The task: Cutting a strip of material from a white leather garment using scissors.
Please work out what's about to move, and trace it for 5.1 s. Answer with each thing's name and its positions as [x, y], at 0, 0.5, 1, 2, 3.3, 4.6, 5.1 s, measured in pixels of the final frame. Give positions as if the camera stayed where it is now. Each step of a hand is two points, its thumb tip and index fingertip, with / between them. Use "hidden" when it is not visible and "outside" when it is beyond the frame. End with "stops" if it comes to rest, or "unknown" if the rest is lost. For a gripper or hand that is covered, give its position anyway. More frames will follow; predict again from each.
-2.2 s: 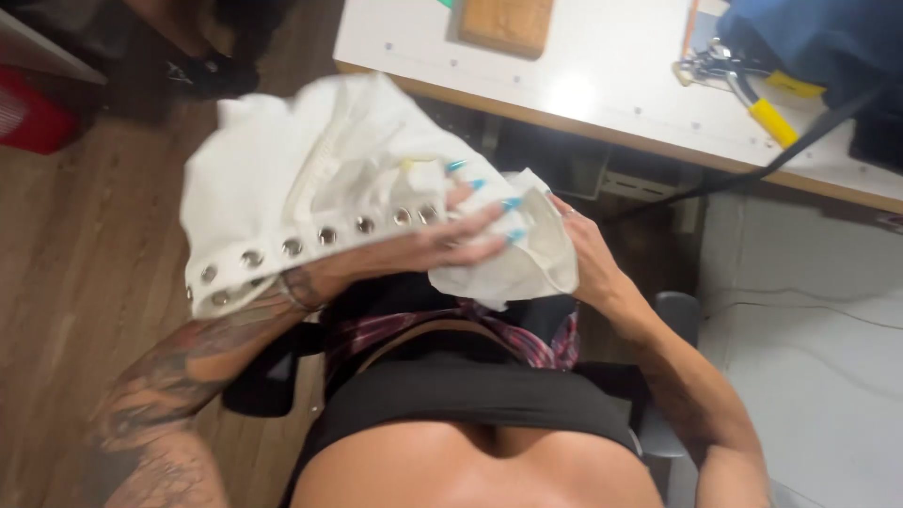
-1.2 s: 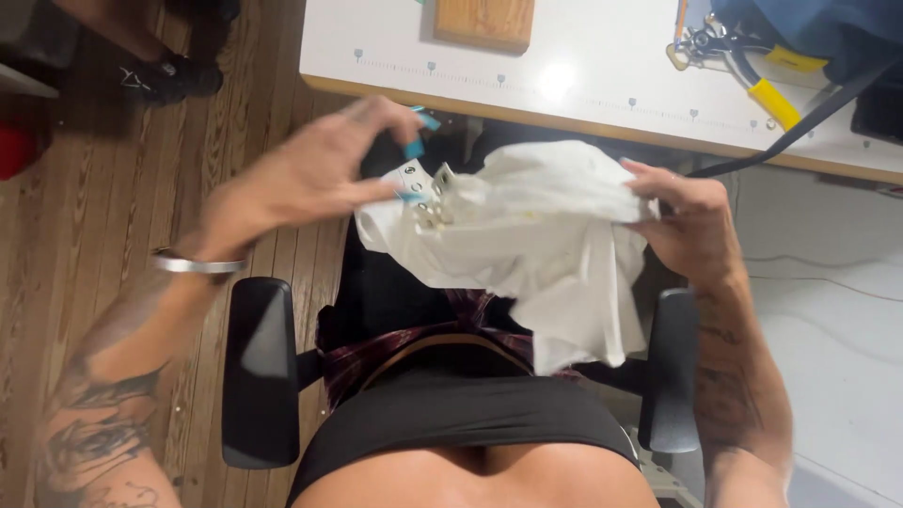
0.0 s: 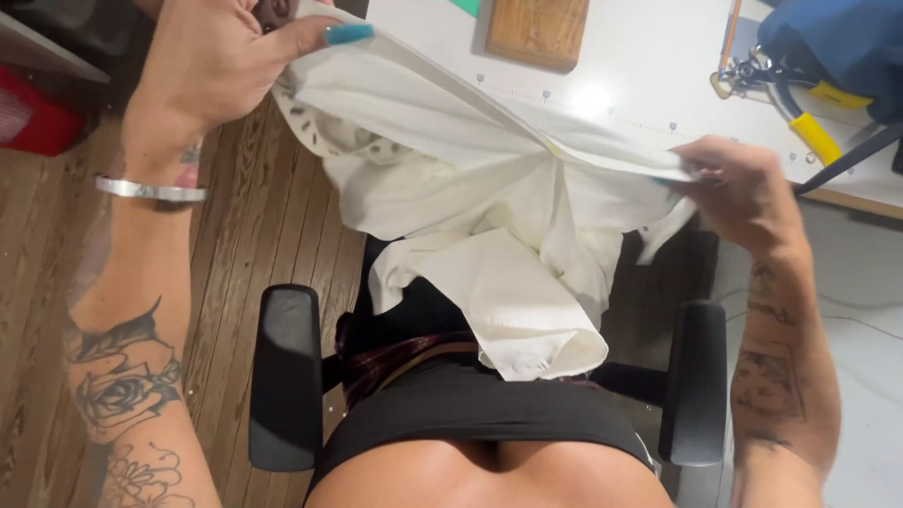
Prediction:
white garment with metal eyelets: [473, 190] [444, 184] [450, 181] [524, 249] [445, 192] [459, 230] [373, 141]
right hand: [665, 188]/[666, 169] [504, 257]/[526, 202] [526, 240]/[546, 206] [708, 302]/[704, 292] [569, 175]/[580, 156] [365, 183]/[357, 204] unknown

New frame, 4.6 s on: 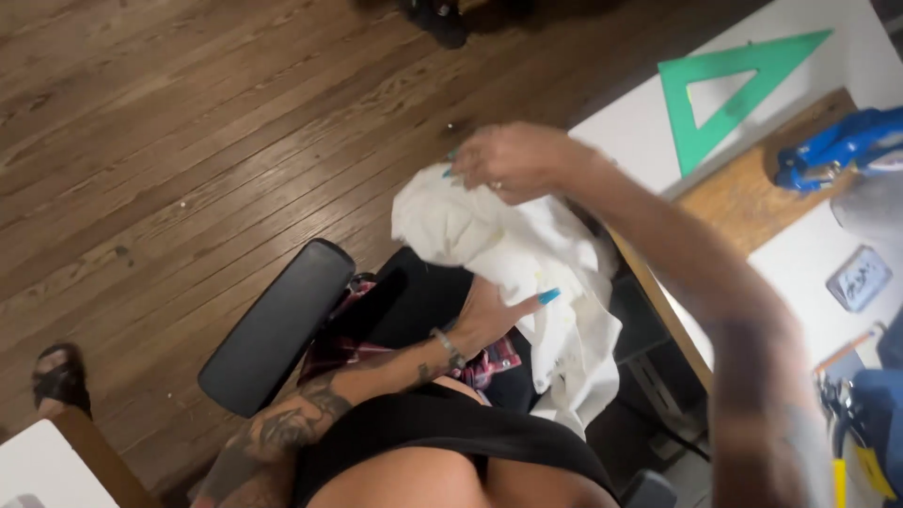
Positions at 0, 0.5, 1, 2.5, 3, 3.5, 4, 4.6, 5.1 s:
white garment with metal eyelets: [529, 268] [583, 168] [610, 285] [519, 279] [490, 265] [511, 260] [524, 254] [511, 254] [516, 257]
left hand: [542, 306]/[512, 291] [549, 93]/[558, 59] [515, 138]/[525, 117] [445, 143]/[438, 154] [331, 165]/[342, 169] [487, 238]/[494, 223] [518, 270]/[510, 262] [518, 261]/[515, 263] [513, 268]/[512, 267]

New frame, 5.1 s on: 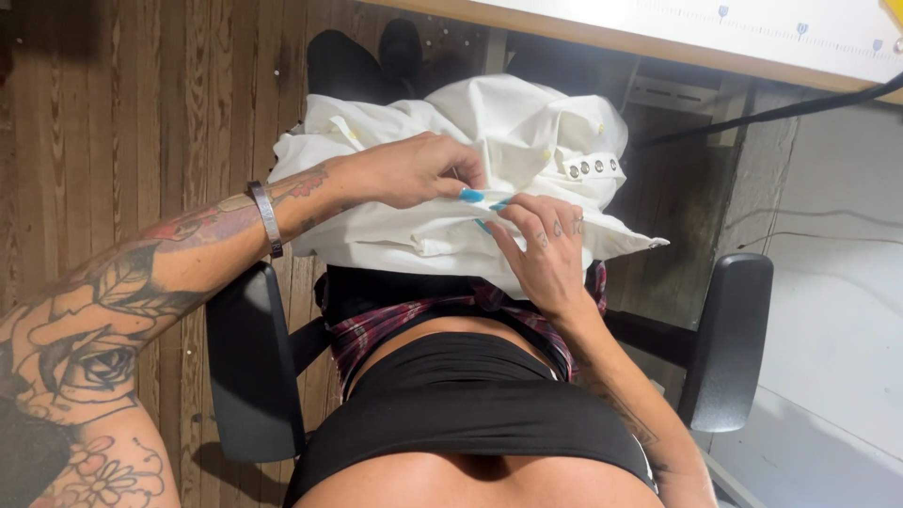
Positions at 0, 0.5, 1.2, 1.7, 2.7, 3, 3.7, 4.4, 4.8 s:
white garment with metal eyelets: [463, 181] [459, 182] [464, 191] [455, 189] [470, 200] [466, 198] [469, 182] [477, 190] [479, 193]
left hand: [469, 194]/[471, 189] [467, 189]/[471, 186] [436, 154]/[429, 152] [443, 171]/[435, 159] [430, 178]/[416, 157] [408, 176]/[416, 156] [436, 209]/[430, 191] [411, 180]/[407, 168] [419, 163]/[400, 169]
right hand: [492, 228]/[504, 206] [500, 228]/[504, 210] [541, 218]/[561, 199] [487, 174]/[485, 134] [470, 166]/[461, 152] [468, 164]/[459, 158] [457, 179]/[463, 161] [484, 157]/[472, 142] [508, 143]/[477, 114]

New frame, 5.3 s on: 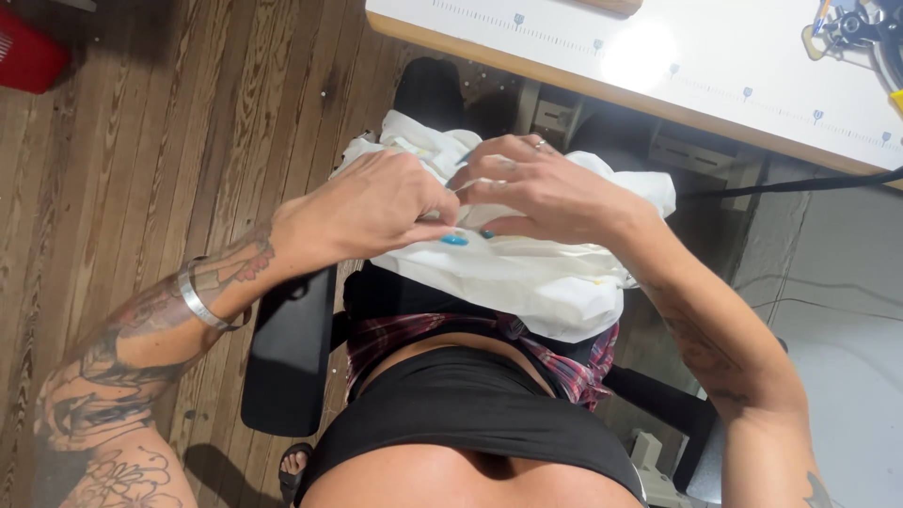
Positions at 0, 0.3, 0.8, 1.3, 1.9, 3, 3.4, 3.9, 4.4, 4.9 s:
white garment with metal eyelets: [501, 237] [505, 236] [501, 230] [501, 232] [492, 215] [492, 214] [492, 219] [499, 225] [525, 223] [510, 211]
left hand: [451, 234]/[438, 223] [446, 235]/[444, 225] [450, 281]/[454, 241] [467, 257]/[443, 262] [437, 200]/[453, 230] [462, 196]/[467, 231] [476, 251]/[469, 261] [458, 134]/[461, 123] [503, 56]/[456, 87] [534, 7]/[493, 22]
right hand: [491, 235]/[458, 200] [484, 223]/[476, 216] [492, 202]/[489, 211] [494, 183]/[494, 192] [473, 183]/[475, 177] [489, 163]/[471, 154] [497, 130]/[499, 132] [549, 104]/[555, 113] [653, 86]/[656, 91] [658, 112]/[660, 100]

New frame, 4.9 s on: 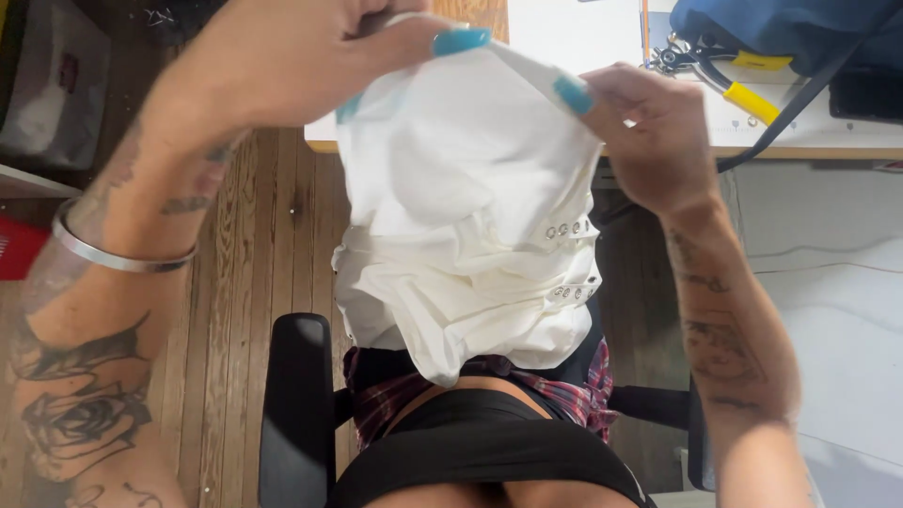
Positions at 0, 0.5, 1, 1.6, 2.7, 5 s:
white garment with metal eyelets: [466, 212] [455, 188] [496, 220] [488, 245] [480, 244] hidden
left hand: [443, 34]/[415, 54] outside [340, 156]/[318, 156] [344, 248]/[324, 253] [345, 243]/[323, 255] unknown
right hand: [570, 106]/[570, 98] [538, 166]/[554, 107] [668, 184]/[666, 179] [630, 260]/[637, 267] [466, 271]/[477, 242] unknown

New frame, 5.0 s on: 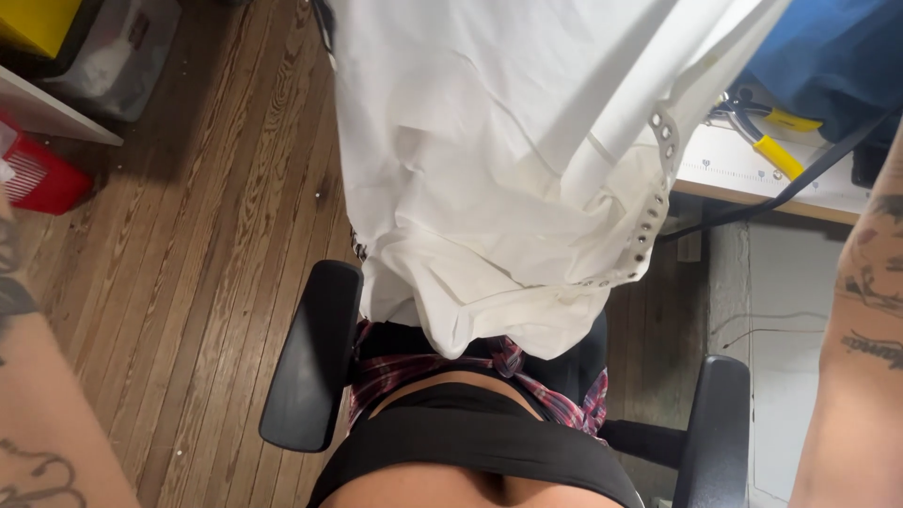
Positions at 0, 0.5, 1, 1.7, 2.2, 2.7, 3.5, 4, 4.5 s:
white garment with metal eyelets: hidden hidden [482, 149] [495, 138] [489, 122] [517, 143] [473, 186] [472, 203] [481, 223]

